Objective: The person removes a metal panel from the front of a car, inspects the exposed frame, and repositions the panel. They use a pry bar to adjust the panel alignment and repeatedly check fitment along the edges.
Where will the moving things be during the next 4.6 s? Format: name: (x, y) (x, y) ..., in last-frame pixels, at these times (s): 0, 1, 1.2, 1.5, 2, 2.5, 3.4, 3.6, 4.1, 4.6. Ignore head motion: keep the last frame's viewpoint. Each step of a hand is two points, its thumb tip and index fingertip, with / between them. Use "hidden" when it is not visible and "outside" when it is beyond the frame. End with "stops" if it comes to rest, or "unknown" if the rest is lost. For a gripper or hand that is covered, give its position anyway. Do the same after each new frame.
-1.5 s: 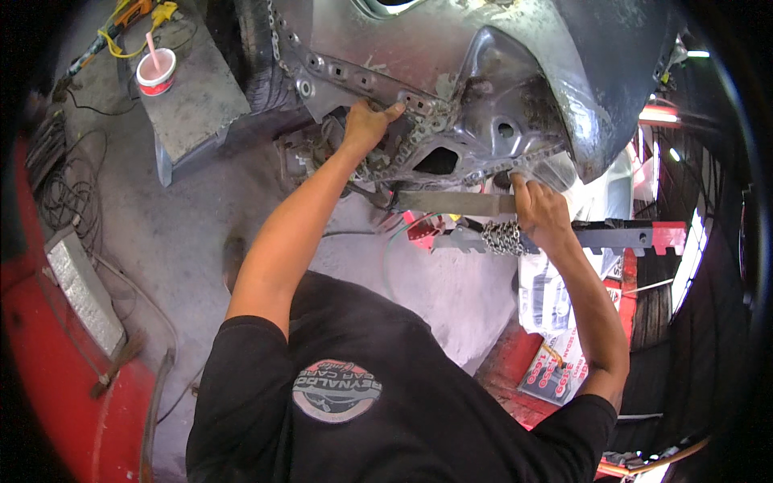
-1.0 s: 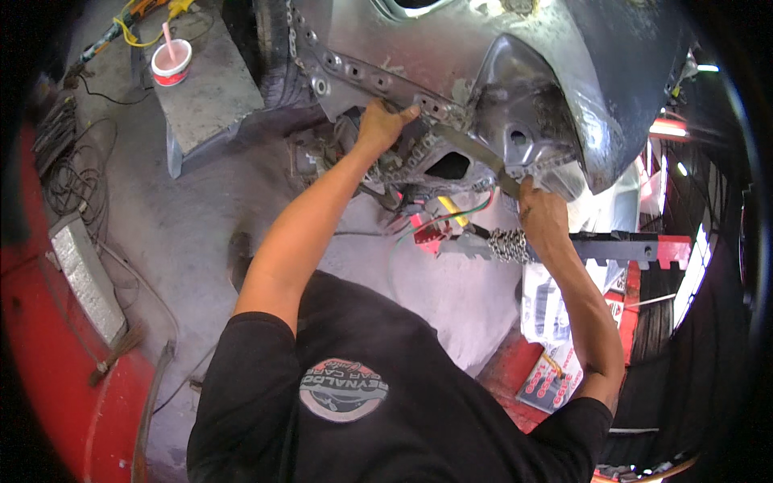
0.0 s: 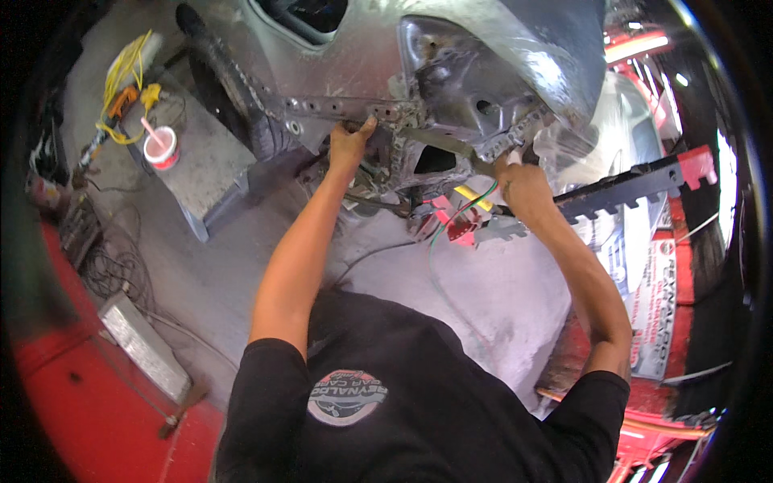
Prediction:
flat steel pry bar: (465, 153) (446, 313) (445, 299) (439, 298) (435, 311) (427, 312) (427, 312) (426, 314) (427, 303) (440, 284)
left hand: (373, 117)/(362, 121) (386, 136)/(370, 130) (383, 135)/(369, 134) (392, 163)/(361, 132) (392, 172)/(371, 135) (391, 172)/(369, 138) (393, 174)/(370, 141) (377, 166)/(362, 142) (390, 173)/(370, 148) (381, 180)/(358, 158)
right hand: (504, 176)/(505, 166) (441, 326)/(439, 329) (442, 311)/(439, 314) (437, 310)/(435, 313) (431, 323)/(428, 325) (422, 324)/(420, 325) (423, 325)/(420, 325) (422, 326)/(418, 326) (419, 316)/(416, 314) (439, 301)/(435, 299)

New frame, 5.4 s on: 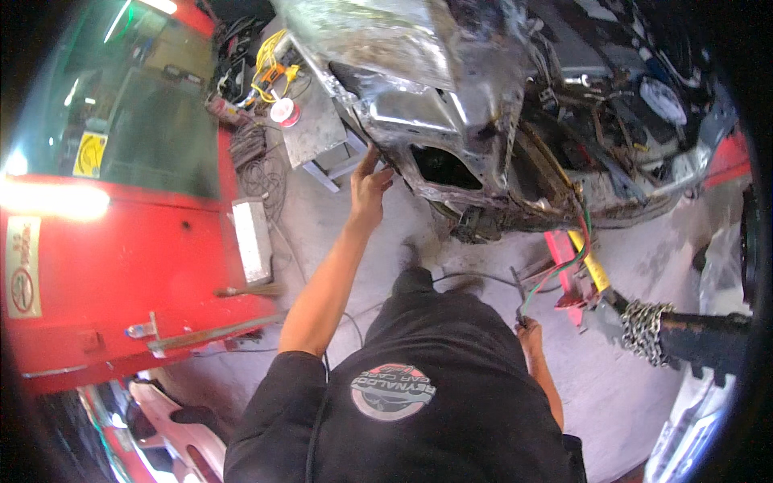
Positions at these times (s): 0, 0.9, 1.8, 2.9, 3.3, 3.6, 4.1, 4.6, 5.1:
flat steel pry bar: (522, 302) (514, 282) (508, 275) (509, 289) (501, 279) (506, 288) (506, 286) (515, 290) (515, 308)
left hand: (388, 174)/(373, 144) (398, 173)/(374, 140) (388, 163)/(373, 137) (379, 163)/(368, 133) (370, 147)/(366, 139) (380, 121)/(377, 123) (380, 126)/(376, 128) (430, 248)/(434, 239) (432, 299)/(437, 293)
right hand: (519, 326)/(521, 319) (523, 315)/(523, 307) (523, 310)/(522, 300) (515, 322)/(517, 315) (504, 311)/(507, 306) (506, 322)/(509, 316) (509, 319)/(511, 314) (510, 323)/(514, 322) (501, 326)/(507, 321)

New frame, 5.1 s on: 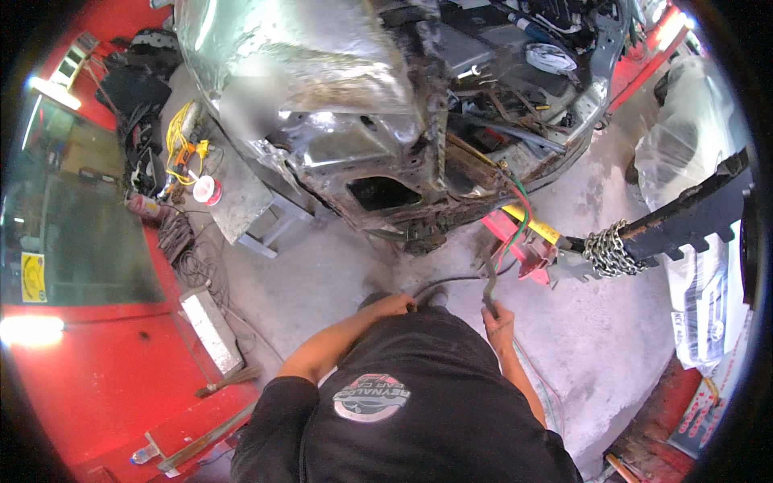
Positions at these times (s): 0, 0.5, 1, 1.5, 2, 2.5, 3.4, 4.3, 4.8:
flat steel pry bar: (489, 290) (512, 181) (493, 127) (492, 129) hidden hidden hidden hidden hidden
left hand: (411, 318)/(412, 310) (413, 298)/(421, 291) (434, 281)/(435, 272) (613, 386)/(618, 365) (344, 220)/(323, 208) (350, 231)/(334, 216) (353, 227)/(338, 209) (344, 288)/(337, 283) (349, 234)/(325, 212)
right hand: (484, 310)/(487, 304) (520, 196)/(524, 182) (500, 142)/(494, 130) (504, 140)/(496, 130) (445, 217)/(435, 209) (361, 205)/(365, 191) (350, 201)/(368, 195) (352, 202)/(359, 187) (350, 204)/(365, 191)

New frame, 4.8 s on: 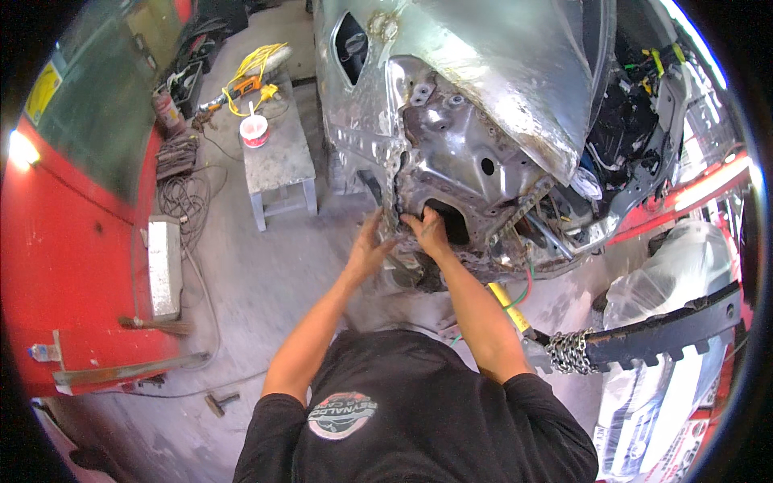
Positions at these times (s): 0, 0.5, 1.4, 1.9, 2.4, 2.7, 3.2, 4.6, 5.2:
left hand: (394, 242)/(379, 212) (403, 237)/(389, 204) (403, 243)/(391, 205) (399, 239)/(388, 205) (483, 206)/(468, 155) (550, 204)/(519, 135) (549, 218)/(520, 151) (495, 134)/(487, 127) (436, 368)/(430, 357)
right hand: (403, 218)/(418, 214) (402, 219)/(418, 220) (547, 202)/(545, 184) (557, 178)/(542, 164) (546, 193)/(551, 176) (565, 205)/(572, 180) (589, 223)/(591, 202) (520, 279)/(511, 269) (456, 357)/(455, 356)

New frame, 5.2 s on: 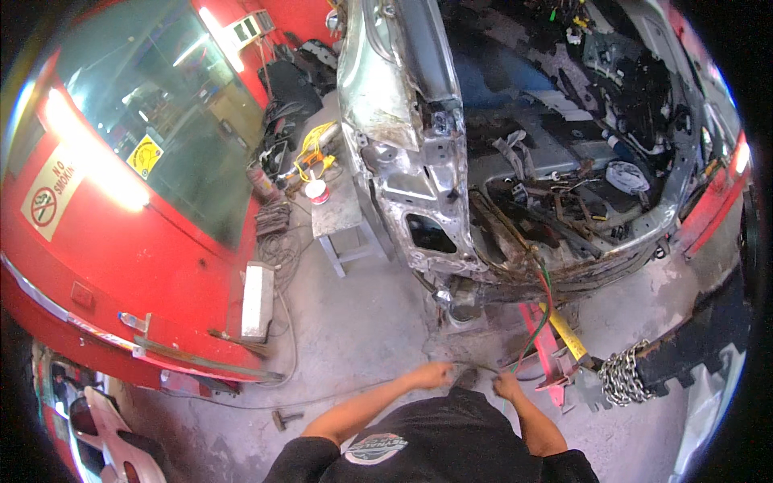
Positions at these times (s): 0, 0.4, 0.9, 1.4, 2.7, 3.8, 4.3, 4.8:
left hand: (449, 381)/(450, 371) (412, 409)/(415, 402) (386, 450)/(385, 449) outside/(496, 477) (584, 439)/(581, 437) outside (600, 481)/(595, 480) outside
right hand: (495, 383)/(496, 384) (514, 448)/(513, 444) (522, 476)/(523, 470) outside (628, 468)/(628, 462) (648, 451)/(646, 447) (651, 452)/(649, 448) (656, 449)/(654, 446)

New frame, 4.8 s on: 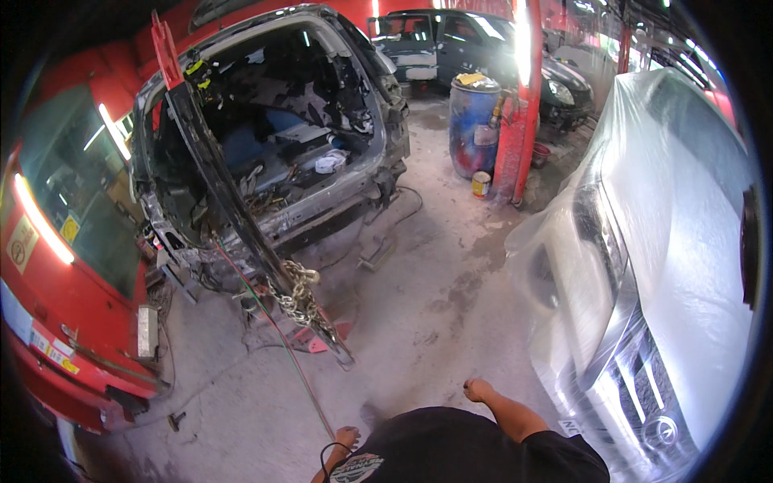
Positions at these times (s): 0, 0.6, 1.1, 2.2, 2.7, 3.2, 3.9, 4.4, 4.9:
left hand: (358, 429)/(358, 429) (355, 427)/(356, 427) (366, 434)/(367, 434) (367, 431)/(367, 431) (368, 432)/(367, 434) (348, 413)/(349, 415) (346, 379)/(346, 381) (371, 307)/(371, 310) (379, 299)/(377, 301)
right hand: (464, 392)/(464, 389) (459, 392)/(460, 389) (466, 392)/(467, 388) (468, 392)/(469, 389) (470, 391)/(471, 389) (456, 384)/(458, 383) (460, 360)/(462, 361) (476, 284)/(476, 285) (482, 294)/(483, 297)

